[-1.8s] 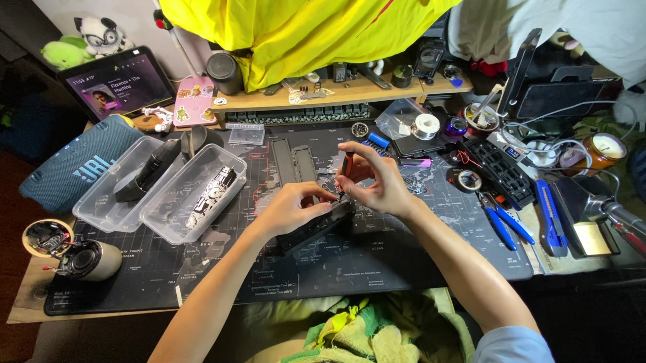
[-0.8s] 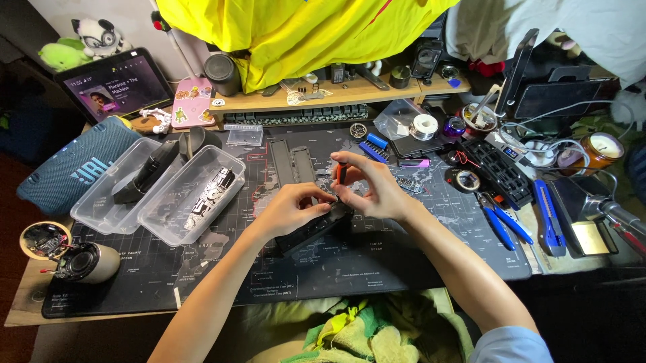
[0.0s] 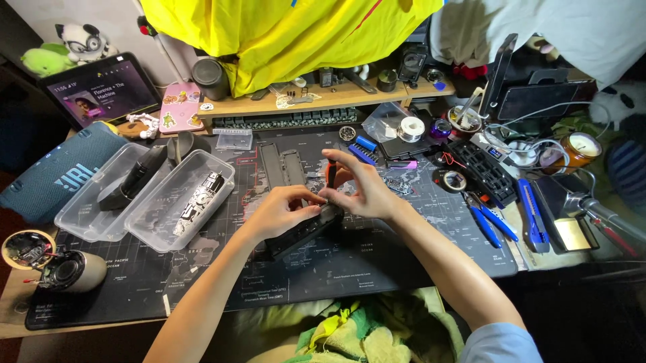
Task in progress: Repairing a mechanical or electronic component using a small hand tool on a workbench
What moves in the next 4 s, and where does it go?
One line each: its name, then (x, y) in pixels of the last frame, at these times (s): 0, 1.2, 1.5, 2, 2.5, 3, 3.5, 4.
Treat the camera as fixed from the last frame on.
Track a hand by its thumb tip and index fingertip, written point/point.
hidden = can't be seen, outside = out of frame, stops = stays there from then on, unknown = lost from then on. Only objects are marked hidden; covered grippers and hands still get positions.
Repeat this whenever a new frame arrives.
red and black precision screwdriver: (330, 176) (339, 171) (360, 153) (371, 140) (367, 142) (360, 144) stops
left hand: (319, 212)/(323, 204) (320, 212)/(325, 201) (330, 204)/(327, 204) (331, 200)/(329, 193) (290, 161)/(283, 160) (282, 174)/(280, 174) (295, 175)/(291, 173) (276, 183)/(273, 181)
right hand: (324, 189)/(323, 150) (327, 183)/(341, 141) (344, 162)/(370, 123) (355, 147)/(386, 107) (353, 148)/(381, 109) (346, 152)/(370, 112) stops

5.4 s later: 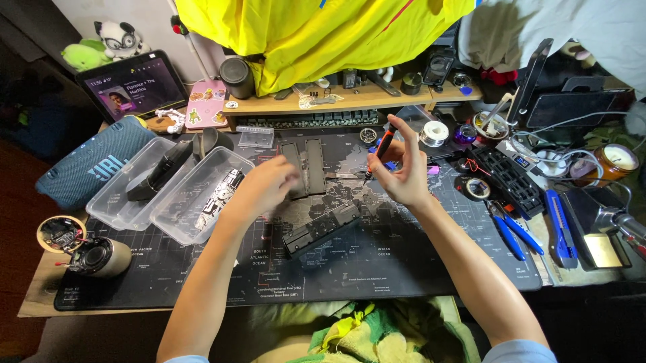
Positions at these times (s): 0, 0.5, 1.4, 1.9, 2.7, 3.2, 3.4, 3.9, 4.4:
red and black precision screwdriver: (382, 149) (365, 174) (410, 135) (364, 145) (355, 162) (348, 164) (351, 165) (355, 166) (343, 183)
long black plastic device housing: (322, 229) (322, 229) (315, 193) (295, 188) (292, 187) (293, 189) (294, 190) (292, 191) (289, 182)
left hand: (295, 184)/(294, 179) (304, 192)/(299, 193) (316, 177)/(324, 168) (302, 161)/(297, 154) (289, 151)/(288, 144) (298, 156)/(294, 144) (300, 158)/(296, 146) (309, 167)/(298, 149) (298, 196)/(288, 159)
right hand: (370, 156)/(391, 115) (352, 182)/(367, 143) (400, 128)/(425, 134) (372, 145)/(390, 153) (348, 167)/(351, 155) (347, 167)/(346, 161) (348, 167)/(346, 162) (348, 166)/(346, 163) (345, 169)/(344, 195)

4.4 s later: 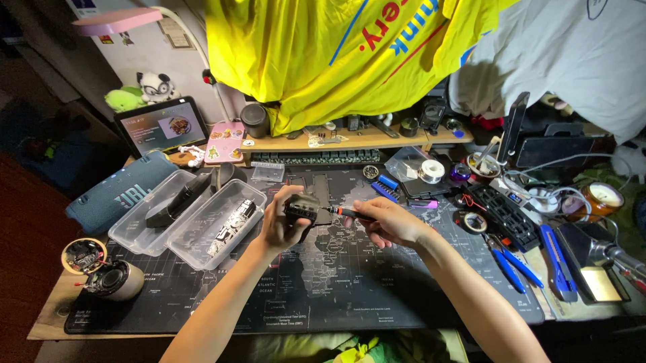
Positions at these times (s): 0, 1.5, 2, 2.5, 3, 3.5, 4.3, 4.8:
long black plastic device housing: (301, 214) (299, 216) (299, 217) (299, 221) (297, 226) (296, 231) (292, 235) (303, 220)
left hand: (310, 225)/(301, 192) (303, 216)/(306, 188) (303, 210)/(307, 186) (304, 202)/(307, 184) (308, 193)/(313, 183) (308, 188)/(313, 187) (312, 195)/(315, 201) (323, 219)/(314, 188)
right hand: (354, 201)/(353, 225) (351, 205)/(343, 206) (348, 207)/(344, 220) (349, 206)/(346, 219) (351, 207)/(348, 219) (348, 211)/(345, 221) (345, 217)/(345, 222) (347, 207)/(341, 230)

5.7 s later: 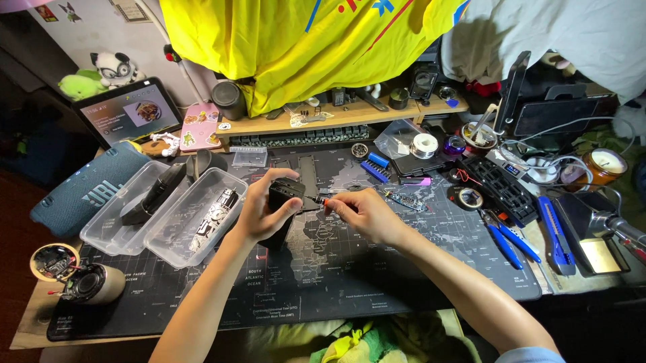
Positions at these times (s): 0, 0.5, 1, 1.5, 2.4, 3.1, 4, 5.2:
long black plastic device housing: (282, 211) (281, 213) (281, 216) (282, 222) (281, 215) (277, 218) (279, 225) (285, 213)
left hand: (300, 203)/(296, 180) (301, 195)/(298, 176) (304, 190)/(300, 178) (304, 184)/(302, 180) (308, 197)/(303, 178) (299, 196)/(301, 184) (303, 187)/(300, 186) (303, 191)/(303, 180)
right hand: (329, 205)/(326, 218) (332, 202)/(327, 213) (333, 202)/(330, 209) (334, 203)/(333, 208) (332, 197)/(334, 218) (325, 211)/(324, 222) (329, 213)/(336, 215) (329, 204)/(326, 194)

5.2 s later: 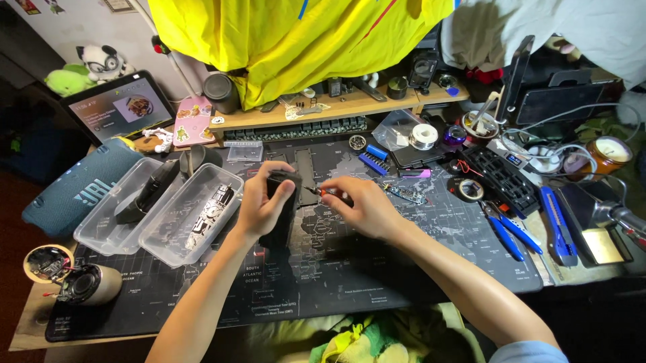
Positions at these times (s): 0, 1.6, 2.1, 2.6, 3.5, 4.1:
red and black precision screwdriver: (332, 193) (323, 197) (323, 197) (314, 245) (351, 159) (328, 181)
long black plastic device housing: (279, 208) (270, 212) (274, 210) (272, 210) (263, 197) (278, 204)
left hand: (296, 185)/(297, 174) (284, 177)/(283, 171) (286, 177)/(285, 171) (286, 174)/(284, 167) (232, 154)/(253, 147) (269, 164)/(284, 160)

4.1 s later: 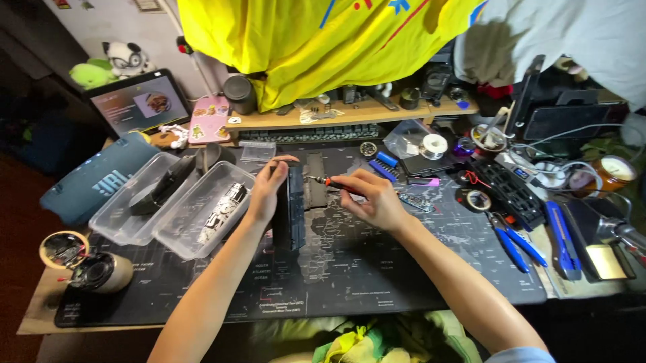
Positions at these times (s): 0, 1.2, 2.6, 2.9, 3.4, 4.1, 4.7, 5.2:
red and black precision screwdriver: (341, 185) (341, 191) (339, 196) stops
long black plastic device housing: (291, 205) (284, 204) (285, 213) (283, 211) stops
left hand: (286, 165)/(298, 162) (306, 192)/(304, 172) (304, 172)/(302, 179) (306, 173)/(300, 179) (306, 179)/(299, 174) (307, 176)/(300, 178) stops
right hand: (341, 192)/(332, 181) (341, 197)/(331, 190) (337, 197)/(332, 197) (336, 194)/(338, 203) (332, 192)/(332, 216) (329, 194)/(328, 211) (327, 199)/(324, 205) (326, 200)/(325, 198)

